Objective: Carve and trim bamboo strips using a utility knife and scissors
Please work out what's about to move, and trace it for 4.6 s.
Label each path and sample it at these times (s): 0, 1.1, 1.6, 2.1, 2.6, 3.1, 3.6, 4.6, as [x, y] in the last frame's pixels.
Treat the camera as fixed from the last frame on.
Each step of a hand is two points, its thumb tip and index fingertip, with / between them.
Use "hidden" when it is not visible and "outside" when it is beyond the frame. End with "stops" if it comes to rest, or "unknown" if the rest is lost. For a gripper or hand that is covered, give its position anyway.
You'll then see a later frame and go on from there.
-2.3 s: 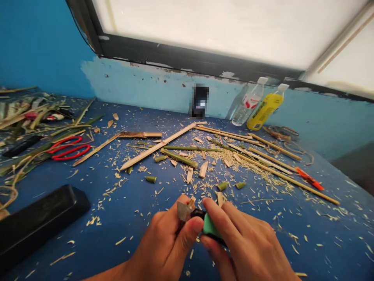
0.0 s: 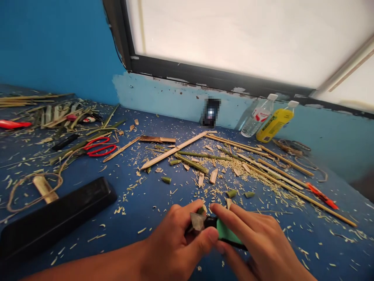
green and black utility knife: [222, 230] [230, 221] [227, 228] [243, 221] [229, 228] [229, 227] [227, 231] [225, 229]
left hand: [221, 229]/[201, 239] [221, 226]/[205, 229] [220, 227]/[210, 241] [214, 219]/[203, 242] [213, 226]/[215, 235] [213, 217]/[216, 221] [215, 230]/[213, 229] [219, 234]/[208, 234]
right hand: [223, 237]/[213, 210] [227, 228]/[220, 204] [228, 239]/[218, 212] [235, 226]/[232, 206] [225, 238]/[221, 214] [226, 239]/[222, 218] [227, 240]/[220, 216] [225, 237]/[217, 215]

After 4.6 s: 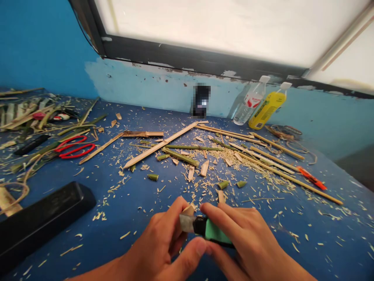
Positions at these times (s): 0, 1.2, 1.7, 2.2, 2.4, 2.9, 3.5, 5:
green and black utility knife: [210, 230] [210, 229] [209, 222] [210, 235] [211, 235] [211, 233] stops
short green bamboo piece: [184, 218] [181, 227] [177, 219] [182, 221] [185, 220] [186, 219] [183, 222] [188, 214]
left hand: [204, 237]/[192, 236] [204, 221]/[195, 240] [200, 215]/[184, 234] [205, 232]/[189, 242] [204, 236]/[195, 240] [202, 233]/[201, 232] [199, 223]/[193, 239] [204, 227]/[198, 236]
right hand: [210, 240]/[203, 214] [206, 241]/[203, 211] [204, 232]/[201, 204] [205, 247]/[200, 217] [209, 247]/[202, 219] [209, 245]/[204, 225] [208, 239]/[206, 214] [198, 247]/[197, 230]

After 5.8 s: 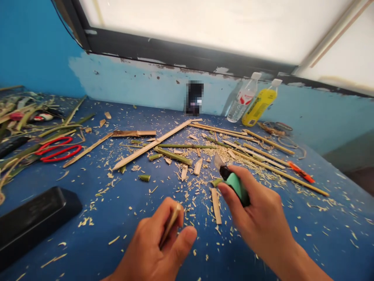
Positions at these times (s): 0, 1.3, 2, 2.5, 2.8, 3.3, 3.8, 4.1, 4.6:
green and black utility knife: [233, 183] [200, 225] [205, 219] [201, 233] [200, 234] [202, 236] [201, 238] [201, 230] [200, 237]
short green bamboo piece: [171, 224] [176, 216] [177, 210] [179, 220] [179, 220] [182, 222] [179, 222] [174, 230] [180, 222]
left hand: [189, 219]/[181, 238] [199, 236]/[189, 241] [179, 227]/[185, 206] [200, 234]/[191, 239] [199, 237]/[185, 246] [199, 234]/[191, 244] [200, 231]/[189, 250] [197, 227]/[187, 248] [196, 234]/[191, 254]
right hand: [218, 189]/[220, 176] [199, 238]/[191, 202] [205, 228]/[197, 200] [198, 245]/[193, 210] [198, 242]/[194, 208] [199, 246]/[197, 210] [198, 249]/[196, 213] [199, 240]/[196, 206] [197, 247]/[193, 209]

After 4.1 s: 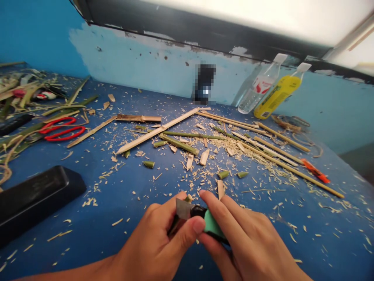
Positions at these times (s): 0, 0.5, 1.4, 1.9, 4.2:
green and black utility knife: [209, 222] [207, 228] [205, 221] [206, 221] [205, 236]
short green bamboo piece: [178, 219] [185, 211] [180, 215] [180, 211] [182, 223]
left hand: [204, 218]/[191, 238] [202, 225]/[195, 244] [200, 208]/[191, 247] [201, 217]/[197, 230] [203, 240]/[195, 243]
right hand: [207, 232]/[203, 196] [205, 240]/[199, 199] [198, 226]/[205, 190] [206, 234]/[198, 197] [200, 250]/[195, 210]

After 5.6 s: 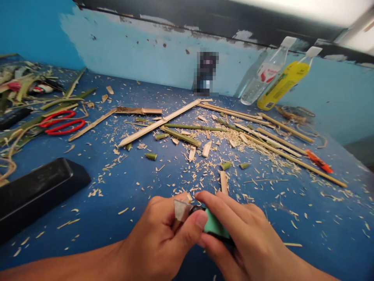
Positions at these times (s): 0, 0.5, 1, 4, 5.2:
green and black utility knife: [210, 222] [210, 211] [211, 228] [210, 214] [214, 221]
short green bamboo piece: [180, 218] [177, 209] [181, 220] hidden [189, 205]
left hand: [204, 213]/[189, 248] [203, 199]/[181, 230] [212, 229]/[193, 246] unknown
right hand: [206, 235]/[198, 203] [207, 217]/[205, 187] [208, 242]/[201, 219] [203, 217]/[205, 191] [210, 233]/[204, 202]

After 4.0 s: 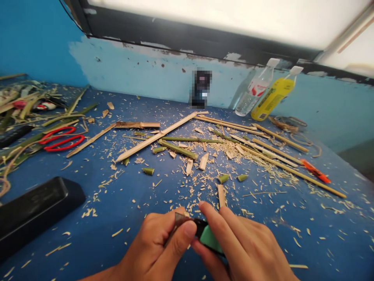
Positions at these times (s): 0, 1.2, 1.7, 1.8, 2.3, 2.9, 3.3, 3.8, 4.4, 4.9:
green and black utility knife: [207, 236] [211, 244] [210, 236] [209, 233] [226, 194] [216, 205] [224, 199] [216, 225] [207, 232] [209, 226]
short green bamboo piece: hidden [187, 225] [185, 222] [185, 220] [181, 215] [170, 225] [179, 210] [172, 227] [178, 223] [179, 218]
right hand: [200, 240]/[202, 209] [207, 258]/[202, 221] [204, 247]/[205, 209] [206, 240]/[207, 205] [216, 200]/[216, 179] [207, 208]/[206, 194] [217, 201]/[222, 189] [206, 229]/[207, 214] [204, 248]/[196, 207] [206, 234]/[199, 200]

